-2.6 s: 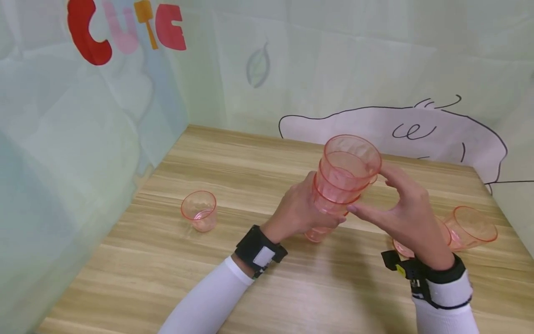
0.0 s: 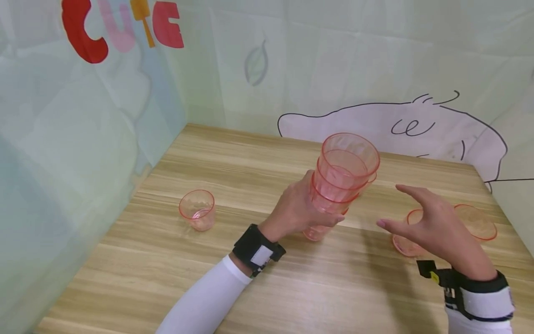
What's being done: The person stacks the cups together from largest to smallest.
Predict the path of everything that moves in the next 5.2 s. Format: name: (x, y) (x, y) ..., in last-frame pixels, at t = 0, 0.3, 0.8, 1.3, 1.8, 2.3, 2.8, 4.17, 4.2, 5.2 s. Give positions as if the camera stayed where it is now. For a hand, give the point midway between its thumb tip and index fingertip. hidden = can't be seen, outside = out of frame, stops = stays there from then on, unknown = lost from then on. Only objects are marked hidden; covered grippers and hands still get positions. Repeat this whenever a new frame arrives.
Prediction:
clear pink plastic cup: (416, 234) (416, 234) (416, 234) (416, 234) (416, 234) (416, 234) (416, 233) (417, 214) (417, 213) (423, 192)
right hand: (376, 204) (381, 207) (386, 209) (390, 213) (393, 216) (400, 219) (401, 222) (398, 202) (398, 201) (411, 181)

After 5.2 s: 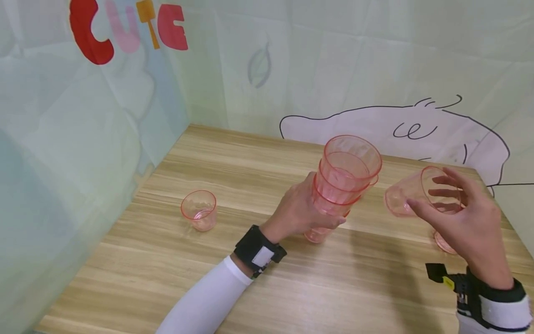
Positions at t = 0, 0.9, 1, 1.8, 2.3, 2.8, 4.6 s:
clear pink plastic cup: (424, 194) (433, 184) (434, 183) (439, 177) (440, 173) (438, 169) (434, 158)
right hand: (412, 184) (426, 175) (428, 173) (442, 167) (445, 162) (445, 159) (434, 155)

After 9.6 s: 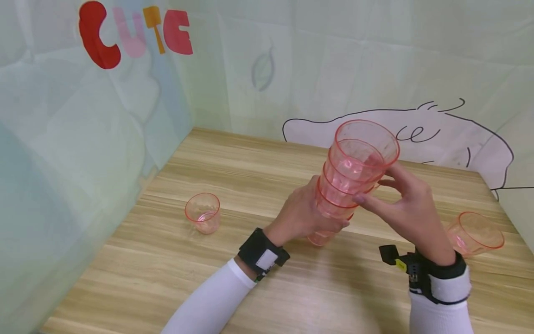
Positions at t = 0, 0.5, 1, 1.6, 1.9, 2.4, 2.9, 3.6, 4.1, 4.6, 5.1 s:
right hand: (349, 181) (358, 181) (361, 181) (373, 179) (382, 176) (397, 175) (408, 175) (431, 172) unknown

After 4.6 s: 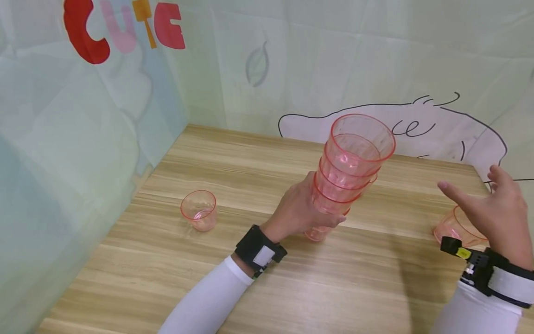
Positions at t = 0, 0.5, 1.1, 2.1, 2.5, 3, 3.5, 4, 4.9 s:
clear pink plastic cup: (463, 228) (463, 228) (463, 228) (463, 228) (466, 228) (463, 215) (464, 193) (454, 181) (446, 173)
right hand: (456, 176) (465, 184) (465, 192) (452, 206) (453, 210) (457, 202) (459, 179) (452, 164) (446, 156)

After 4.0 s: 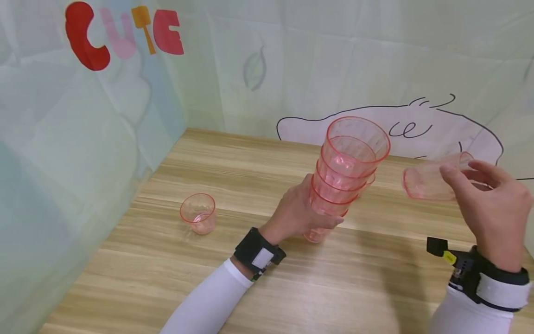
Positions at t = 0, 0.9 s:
clear pink plastic cup: (441, 180) (429, 170)
right hand: (447, 165) (440, 156)

